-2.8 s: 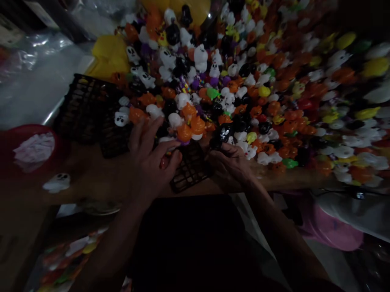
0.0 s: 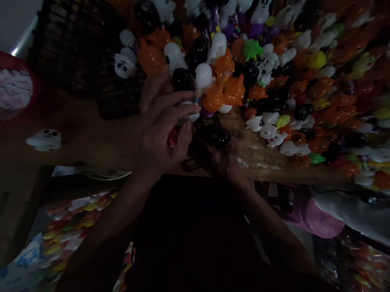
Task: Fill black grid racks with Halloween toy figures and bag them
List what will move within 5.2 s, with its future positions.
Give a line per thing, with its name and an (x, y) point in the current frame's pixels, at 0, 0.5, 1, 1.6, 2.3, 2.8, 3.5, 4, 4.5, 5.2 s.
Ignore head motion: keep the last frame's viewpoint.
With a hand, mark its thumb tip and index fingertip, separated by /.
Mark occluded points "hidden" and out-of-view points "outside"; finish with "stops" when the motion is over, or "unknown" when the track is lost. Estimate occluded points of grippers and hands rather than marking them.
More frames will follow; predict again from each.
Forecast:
black toy figure: (216, 136) (198, 135) (208, 128) (196, 129) stops
striped toy stick with purple base: hidden hidden hidden (225, 83) (267, 127) (214, 121) (220, 124) (216, 123) (212, 122) (212, 122)
white ghost toy: hidden hidden hidden hidden hidden hidden hidden hidden (328, 64) (231, 116)
left hand: (189, 123)/(204, 109) (187, 125)/(206, 109) (222, 126)/(233, 78) (201, 127)/(223, 81) (209, 124)/(213, 98) (206, 135)/(211, 118) (219, 117)/(222, 113) (211, 119)/(218, 111) (212, 115)/(206, 110) (212, 121)/(211, 114)
right hand: (203, 139)/(204, 145) (206, 149)/(207, 150) (216, 142)/(209, 145) (230, 90)/(229, 93) (273, 135)/(270, 130) (221, 130)/(215, 127) (236, 126)/(228, 123) (220, 25)/(216, 36) (257, 107)/(257, 110) (212, 129)/(209, 135)

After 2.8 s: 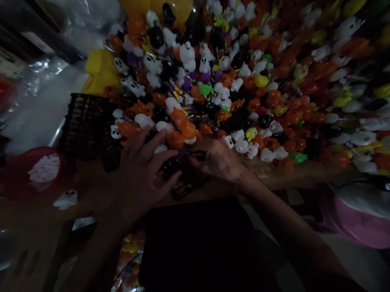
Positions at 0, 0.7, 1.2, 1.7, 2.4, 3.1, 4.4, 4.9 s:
striped toy stick with purple base: (185, 152) (184, 156) (180, 156) (177, 156) (177, 156) hidden hidden hidden
white ghost toy: hidden hidden hidden (225, 107) (194, 147) (193, 152) (176, 162) (176, 162)
left hand: (175, 168)/(176, 154) (176, 154)/(180, 149) (176, 155)/(178, 148) (172, 153)/(171, 149) (172, 158)/(176, 150) (195, 164)/(193, 148) (182, 158)/(184, 152) (174, 165)/(181, 155)
right hand: (191, 159)/(186, 157) (195, 155)/(190, 154) (176, 87)/(177, 92) (211, 135)/(212, 137) (187, 158)/(188, 163) (187, 165)/(186, 166) (215, 125)/(214, 129) (191, 118)/(192, 123)

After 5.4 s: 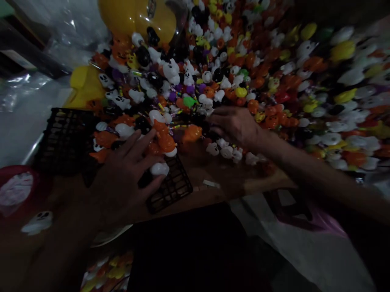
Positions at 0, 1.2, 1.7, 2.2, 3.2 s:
orange pumpkin toy: (193, 133) (196, 153) (190, 158) (175, 161) (180, 167)
left hand: (159, 170)/(165, 162) (158, 172)/(162, 162) (160, 172)/(161, 162) (170, 175)/(167, 159) (176, 176)/(179, 164)
right hand: (204, 123)/(207, 120) (180, 164)/(180, 162) (184, 166)/(182, 166) (179, 171)/(177, 171) (201, 129)/(199, 126)

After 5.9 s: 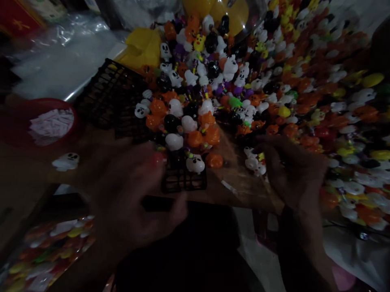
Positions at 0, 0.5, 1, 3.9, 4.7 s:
black grid rack: (184, 174) (186, 170) (195, 171) (184, 169) (199, 171)
right hand: (254, 149)/(247, 142) (204, 152)/(206, 147) (218, 165)/(220, 151) (224, 112)/(220, 111) (232, 171)/(233, 158)

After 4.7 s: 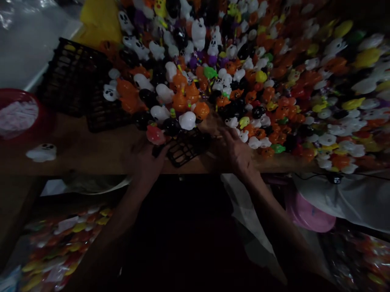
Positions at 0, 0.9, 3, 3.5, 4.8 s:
black toy figure: hidden (185, 152) (169, 147) stops
orange pumpkin toy: hidden hidden (223, 91) (199, 140) (199, 131)
left hand: (166, 146)/(161, 143) (160, 154)/(160, 151) (172, 157)/(172, 151) (175, 152)/(177, 147) (174, 155)/(173, 152)
right hand: (216, 141)/(215, 128) (186, 155)/(183, 158) (235, 87)/(239, 90) (219, 152)/(211, 144) (193, 144)/(190, 144)

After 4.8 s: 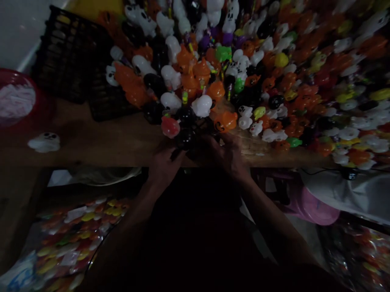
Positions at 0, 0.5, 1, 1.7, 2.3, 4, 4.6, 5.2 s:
black grid rack: (198, 136) (205, 134) (217, 129) (217, 129) (217, 129) hidden hidden hidden
orange pumpkin toy: (225, 121) (200, 144) (199, 122) (199, 122) (199, 122) hidden hidden hidden
right hand: (208, 137)/(204, 137) (192, 144)/(192, 148) (240, 109)/(231, 110) (241, 90)/(242, 92) (206, 129)/(202, 132) (219, 131)/(209, 131) (237, 37)/(237, 43) (211, 3)/(205, 8)

